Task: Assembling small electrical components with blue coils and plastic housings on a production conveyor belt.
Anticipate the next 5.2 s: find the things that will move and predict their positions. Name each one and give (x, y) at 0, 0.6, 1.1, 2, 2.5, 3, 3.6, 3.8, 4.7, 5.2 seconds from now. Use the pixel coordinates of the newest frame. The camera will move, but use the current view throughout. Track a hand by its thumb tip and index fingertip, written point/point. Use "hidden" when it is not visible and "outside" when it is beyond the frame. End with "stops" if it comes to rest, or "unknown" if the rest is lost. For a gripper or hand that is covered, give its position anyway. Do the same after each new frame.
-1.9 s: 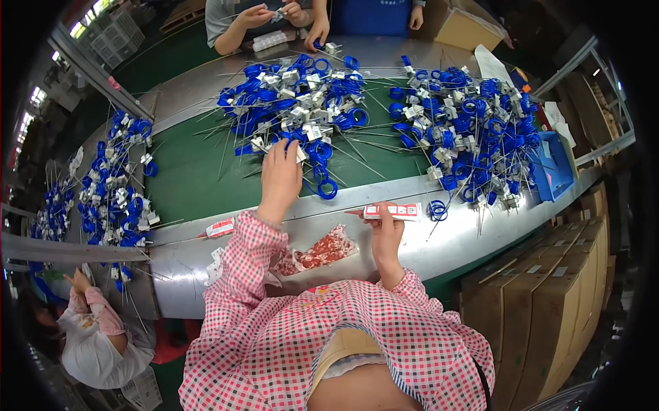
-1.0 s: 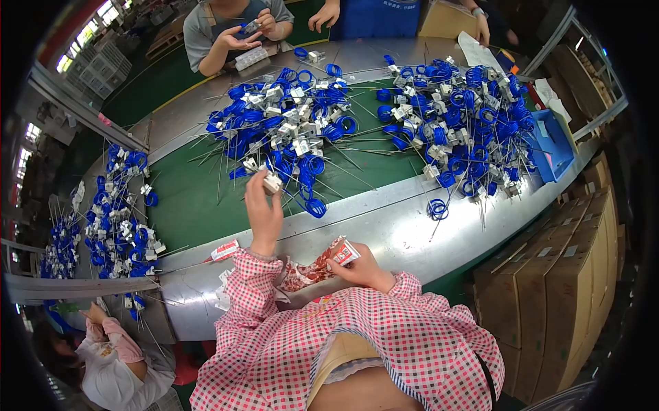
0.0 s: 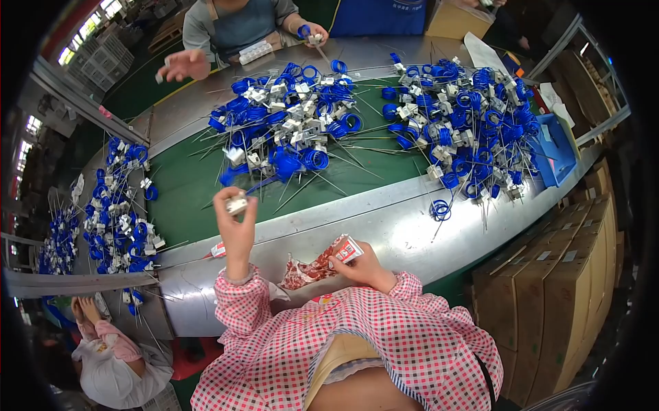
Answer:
red and white glue tube: (348, 251) (357, 242) (309, 202) (313, 196) (312, 214) (316, 225) (322, 222) (312, 238) (384, 212) (401, 248)
white thermostat with tight blue coil: (237, 204) (199, 218) (241, 226) (251, 230) (266, 240) (266, 256) (245, 284) (255, 293) (272, 284) (336, 307)
white thermostat with loose blue coil: hidden (258, 210) (270, 226) stops
left hand: (261, 203)/(247, 194) (221, 210)/(193, 195) (259, 225)/(237, 206) (265, 228)/(247, 213) (278, 241)/(262, 228) (276, 254)/(261, 243) (252, 281)/(238, 274) (263, 293)/(254, 285) (254, 303)/(269, 259) (315, 327)/(337, 275)
right hand: (334, 259)/(337, 256) (337, 242)/(338, 239) (303, 210)/(300, 191) (307, 202)/(307, 191) (316, 219)/(308, 205) (321, 232)/(314, 217) (321, 228)/(319, 218) (312, 244)/(311, 235) (397, 196)/(374, 193) (406, 240)/(394, 201)

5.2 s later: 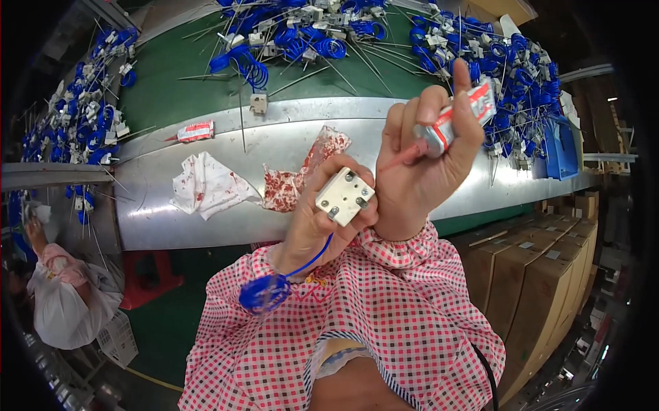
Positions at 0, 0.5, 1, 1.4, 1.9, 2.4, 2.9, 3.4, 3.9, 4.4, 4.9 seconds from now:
red and white glue tube: (456, 120) (479, 169) (478, 175) (470, 174) (472, 197) (468, 170) (460, 150) (464, 177) (472, 188) (495, 173) (536, 237)
white thermostat with tight blue coil: (344, 196) (343, 196) (342, 193) (340, 192) (338, 188) (335, 193) (335, 207) (332, 211) (330, 208) (329, 176) (472, 18)
left hand: (310, 221)/(349, 155) (303, 217)/(351, 154) (300, 213)/(354, 154) (296, 211)/(353, 153) (292, 208)/(351, 153) (294, 211)/(351, 158) (278, 234)/(354, 171) (274, 240)/(350, 177) (268, 233)/(352, 179) (293, 179)/(352, 148) (471, 17)/(470, 11)
right hand: (472, 103)/(454, 62) (510, 162)/(521, 100) (493, 167)/(529, 103) (478, 182)/(527, 132) (481, 215)/(463, 142) (494, 175)/(504, 92) (501, 155)/(480, 58) (501, 180)/(495, 78) (499, 205)/(486, 105) (514, 183)/(524, 124) (549, 236)/(550, 224)

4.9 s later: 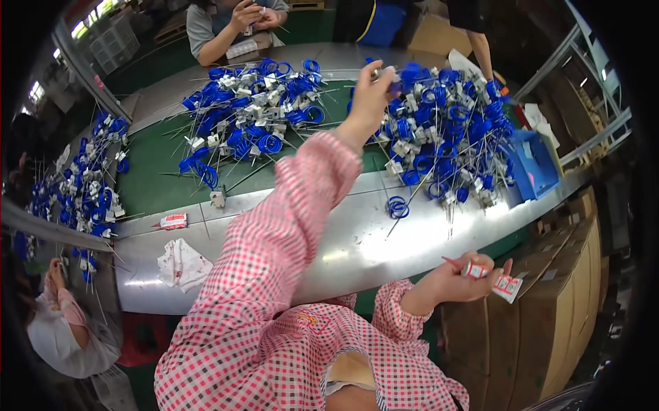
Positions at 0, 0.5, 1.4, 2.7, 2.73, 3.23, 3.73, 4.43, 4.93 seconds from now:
red and white glue tube: (490, 277) (482, 264) (440, 239) (430, 234) (432, 235) (424, 236) (426, 231) (419, 229) (409, 223)
white thermostat with loose blue coil: (217, 198) (217, 198) (217, 198) (153, 176) (158, 175) (203, 195) (214, 200) (200, 200) (212, 227)
left hand: (385, 76)/(385, 70) (326, 115)/(327, 111) (195, 173)/(191, 163) (162, 186)/(162, 150) (163, 185)/(166, 150) (202, 199)/(212, 166) (221, 203)/(226, 180) (209, 206)/(203, 179) (193, 196)/(237, 209)
right hand: (502, 272)/(508, 257) (493, 256)/(497, 241) (444, 230)/(459, 211) (440, 222)/(443, 203) (441, 223)/(443, 203) (414, 231)/(439, 214) (418, 224)/(435, 207) (417, 218)/(431, 201) (414, 211)/(425, 184)

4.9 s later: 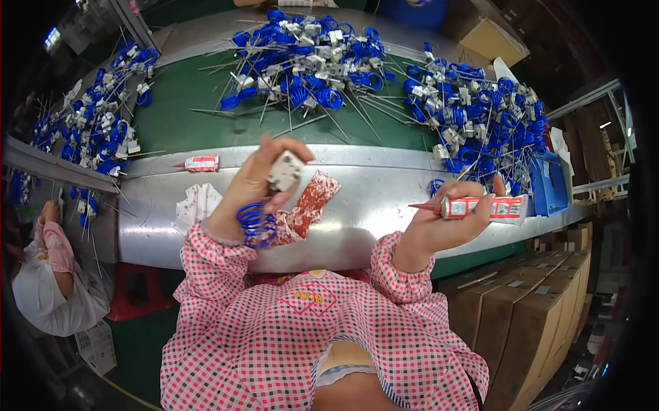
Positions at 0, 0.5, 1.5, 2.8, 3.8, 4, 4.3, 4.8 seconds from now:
red and white glue tube: (481, 208) (495, 243) (472, 230) (325, 269) (388, 194) (388, 177) (366, 159) (362, 159)
white thermostat with loose blue coil: (285, 172) (358, 214) (370, 229) (258, 214) (264, 214) (284, 217) (323, 224) (272, 220)
left hand: (263, 131)/(307, 157) (350, 230)/(377, 200) (359, 245)/(385, 206) (244, 211)/(263, 203) (254, 214)/(273, 203) (268, 213)/(297, 201) (301, 231)/(334, 210) (255, 221)/(283, 204)
right hand: (494, 197)/(497, 176) (517, 242)/(526, 202) (493, 219)/(506, 179) (317, 257)/(309, 245) (406, 181)/(387, 182) (397, 164)/(384, 167) (384, 140)/(362, 149) (380, 148)/(354, 144)

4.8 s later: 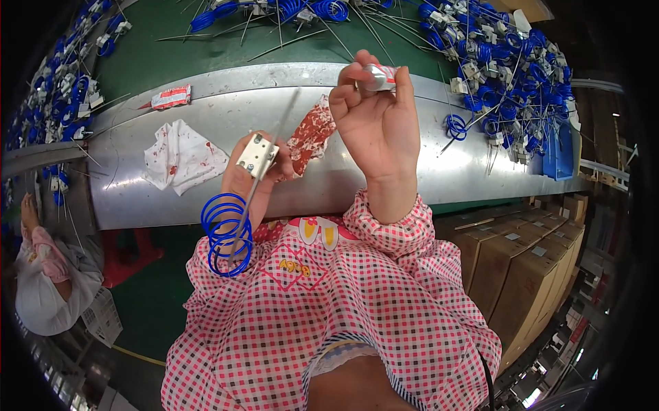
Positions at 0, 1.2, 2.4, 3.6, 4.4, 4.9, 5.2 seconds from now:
red and white glue tube: (379, 78) (399, 64) (388, 62) (500, 186) (497, 222) (501, 218) (504, 194)
white thermostat with loose blue coil: (257, 156) (259, 143) (360, 156) (341, 161) stops
left hand: (234, 161)/(271, 135) (239, 154)/(267, 124) (375, 193)/(370, 87) (307, 185)/(370, 122) (304, 180)/(369, 123) (307, 184)/(367, 134) (305, 179)/(366, 133)
right hand: (403, 67)/(369, 58) (425, 66)/(394, 41) (419, 63)/(384, 46) (527, 190)/(516, 124) (503, 233)/(521, 156) (504, 223)/(517, 147) (510, 197)/(508, 126)

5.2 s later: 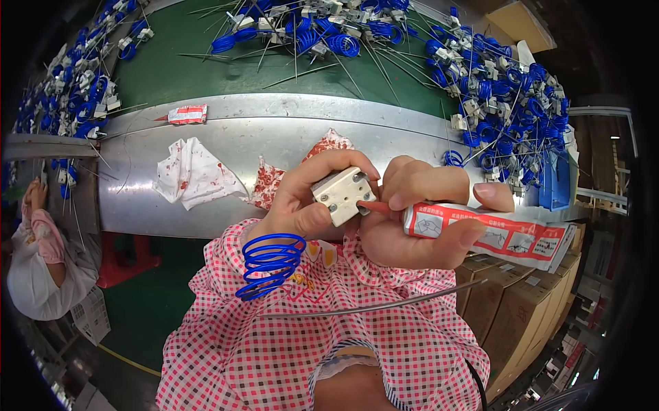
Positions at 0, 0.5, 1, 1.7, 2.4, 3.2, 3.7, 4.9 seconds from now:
red and white glue tube: (480, 230) (476, 213) (478, 207) (477, 210) (524, 207) (484, 195) (426, 178) (514, 297)
white thermostat with loose blue coil: (344, 195) (339, 201) (337, 204) (339, 197) (367, 68) hidden hidden hidden
white thermostat with blue coil: (240, 22) (240, 22) (240, 22) (240, 22) (240, 22) (240, 22) (240, 29) (301, 233)
left hand: (315, 213)/(367, 172) (317, 218)/(363, 172) (317, 223)/(364, 174) (311, 211)/(363, 177) (356, 45)/(388, 46) (342, 64)/(352, 61) (236, 41)/(243, 23) (272, 227)/(359, 174)
right hand: (485, 233)/(489, 172) (491, 218)/(476, 158) (477, 215)/(464, 150) (493, 210)/(484, 149) (531, 203)/(530, 177) (488, 186)/(474, 171) (419, 173)/(403, 167) (536, 301)/(559, 242)

